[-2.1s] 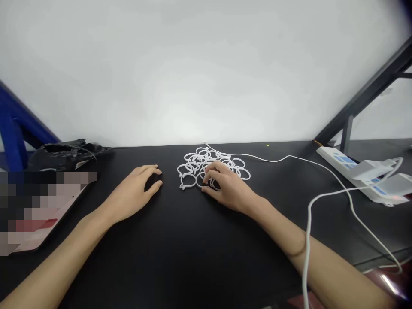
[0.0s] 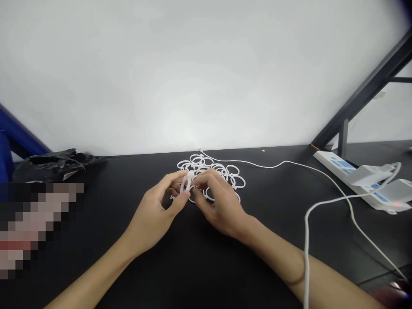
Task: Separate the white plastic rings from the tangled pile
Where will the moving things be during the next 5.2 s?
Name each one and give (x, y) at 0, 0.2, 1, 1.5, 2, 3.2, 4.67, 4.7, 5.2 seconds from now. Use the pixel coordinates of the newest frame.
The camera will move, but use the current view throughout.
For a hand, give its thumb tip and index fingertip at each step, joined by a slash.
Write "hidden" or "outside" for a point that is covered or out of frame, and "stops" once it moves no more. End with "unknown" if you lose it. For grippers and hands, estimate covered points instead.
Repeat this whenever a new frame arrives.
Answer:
white plastic ring: (186, 183) (180, 190) (176, 192) (138, 175) hidden (116, 182) stops
white plastic ring: hidden hidden hidden hidden hidden (172, 187) (123, 176) stops
left hand: (187, 190)/(187, 173) (185, 196)/(187, 177) (183, 199)/(190, 183) (143, 177)/(145, 166) (150, 174)/(156, 163) (184, 194)/(183, 179) (180, 196)/(180, 182) stops
right hand: (196, 191)/(191, 187) (195, 191)/(189, 178) (192, 190)/(188, 191) (199, 179)/(193, 174) (196, 164)/(189, 163) (191, 181)/(183, 188) (181, 191)/(172, 183) (180, 191)/(173, 182) (180, 190)/(179, 184)

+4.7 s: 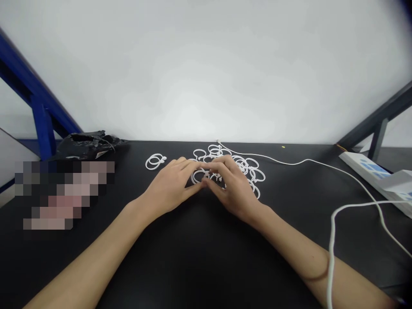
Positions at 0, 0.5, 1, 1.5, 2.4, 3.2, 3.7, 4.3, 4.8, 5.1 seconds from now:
white plastic ring: (199, 178) (200, 178) (163, 170) (131, 164) stops
white plastic ring: hidden hidden (200, 177) (199, 176) (185, 161) (153, 168) stops
white plastic ring: hidden hidden (191, 164) (191, 164) (191, 164) (195, 169) (201, 182) (201, 181) (202, 181) (179, 171)
left hand: (204, 182)/(204, 168) (204, 180)/(207, 169) (159, 162)/(160, 150) (207, 184)/(208, 158) (189, 167)/(189, 155) (197, 175)/(197, 176) (210, 187)/(208, 177) (215, 187)/(210, 176) (210, 183)/(209, 174) (161, 159)/(160, 149)
right hand: (207, 178)/(200, 168) (205, 177)/(204, 171) (201, 189)/(201, 179) (207, 171)/(205, 182) (205, 175)/(205, 164) (201, 181)/(201, 173) (209, 175)/(205, 181) (210, 171)/(208, 172) (210, 171)/(208, 171) (211, 180)/(219, 177)

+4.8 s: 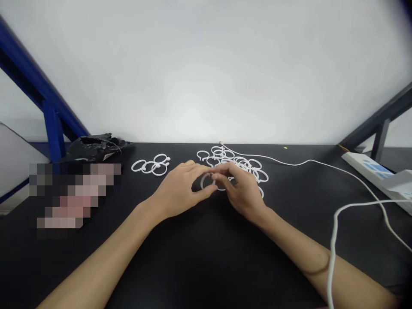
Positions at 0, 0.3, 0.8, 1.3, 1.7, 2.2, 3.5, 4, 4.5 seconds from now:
white plastic ring: (207, 181) (185, 172) (155, 161) (155, 161) (155, 161) (155, 161) (155, 161) hidden hidden
white plastic ring: hidden hidden (215, 180) (208, 180) (210, 180) (198, 171) (157, 158) hidden hidden
left hand: (214, 184)/(213, 175) (166, 160)/(164, 151) (206, 188)/(212, 171) (210, 189)/(211, 174) (213, 189)/(215, 173) (201, 176)/(207, 161) (213, 190)/(214, 160) (174, 163)/(165, 153) (174, 165)/(149, 152)
right hand: (215, 172)/(212, 172) (215, 181)/(222, 178) (219, 189)/(210, 188) (220, 182)/(205, 175) (213, 182)/(215, 183) (212, 181)/(213, 171) (212, 182)/(208, 184) (213, 177)/(212, 181) (211, 184)/(206, 184)

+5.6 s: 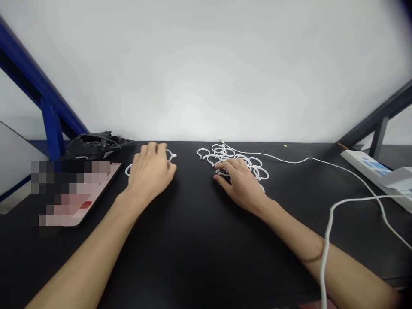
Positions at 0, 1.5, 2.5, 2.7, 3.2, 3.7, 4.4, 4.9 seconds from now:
white plastic ring: hidden hidden (210, 173) (209, 175) (211, 179) (167, 157) hidden hidden
left hand: (170, 161)/(166, 148) (164, 151)/(168, 152) (216, 177)/(215, 162) (219, 181)/(214, 154) (221, 187)/(218, 178) (173, 154)/(166, 149) (204, 174)/(205, 161) (210, 180)/(210, 163)
right hand: (217, 176)/(215, 169) (206, 169)/(205, 161) (217, 165)/(215, 172) (215, 175)/(209, 168) (216, 173)/(215, 178) (220, 171)/(220, 163) (220, 170)/(218, 168) (218, 176)/(206, 172)

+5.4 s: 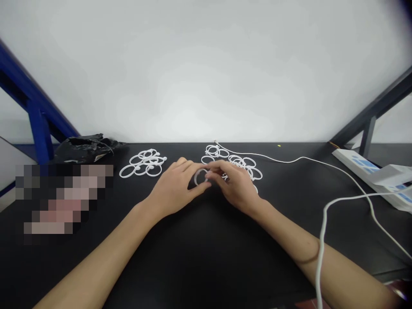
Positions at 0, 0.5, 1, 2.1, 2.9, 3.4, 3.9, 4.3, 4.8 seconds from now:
white plastic ring: (202, 178) (163, 159) (165, 154) stops
white plastic ring: hidden (206, 166) (196, 177) (167, 162) (169, 163) (169, 163) (169, 163) hidden hidden
white plastic ring: hidden hidden hidden hidden (208, 174) (201, 180) (199, 177) (170, 164) (166, 170)
left hand: (208, 181)/(205, 171) (170, 157)/(164, 144) (199, 183)/(202, 169) (167, 165)/(168, 150) (200, 185)/(205, 166) (206, 188)/(207, 174) (204, 186)/(203, 171) (175, 167)/(172, 155) (203, 183)/(201, 158)
right hand: (208, 173)/(205, 169) (208, 172)/(207, 169) (207, 176)/(198, 176) (212, 177)/(221, 165) (213, 181)/(214, 177) (206, 180)/(204, 178) (206, 179)/(206, 171) (213, 174)/(213, 174) (206, 175)/(206, 181)

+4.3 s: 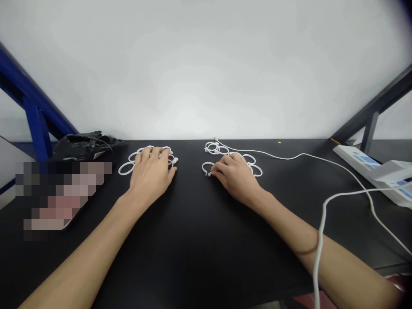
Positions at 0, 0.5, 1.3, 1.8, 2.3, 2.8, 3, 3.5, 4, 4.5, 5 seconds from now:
white plastic ring: (209, 168) (202, 170) (201, 176) hidden hidden hidden hidden hidden hidden hidden hidden
white plastic ring: hidden hidden hidden hidden hidden hidden hidden (201, 174) (198, 171) (203, 179) (153, 148)
white plastic ring: hidden hidden hidden hidden hidden hidden hidden (199, 185) (196, 196) stops
left hand: (175, 164)/(172, 153) (203, 180)/(200, 155) (205, 184)/(205, 169) (152, 154)/(142, 154) (163, 155)/(154, 149) (157, 169)/(158, 156) (170, 163)/(173, 148) (200, 171)/(201, 173) (204, 177)/(205, 158) (210, 184)/(206, 178) (161, 151)/(157, 144)
right hand: (213, 171)/(212, 172) (206, 172)/(205, 178) (206, 174)/(202, 170) (207, 174)/(205, 169) (209, 172)/(209, 169) (207, 149)/(205, 147) (206, 146)/(205, 146) (209, 167)/(209, 169) (206, 169)/(206, 168) (209, 167)/(207, 173) (197, 182)/(196, 172)

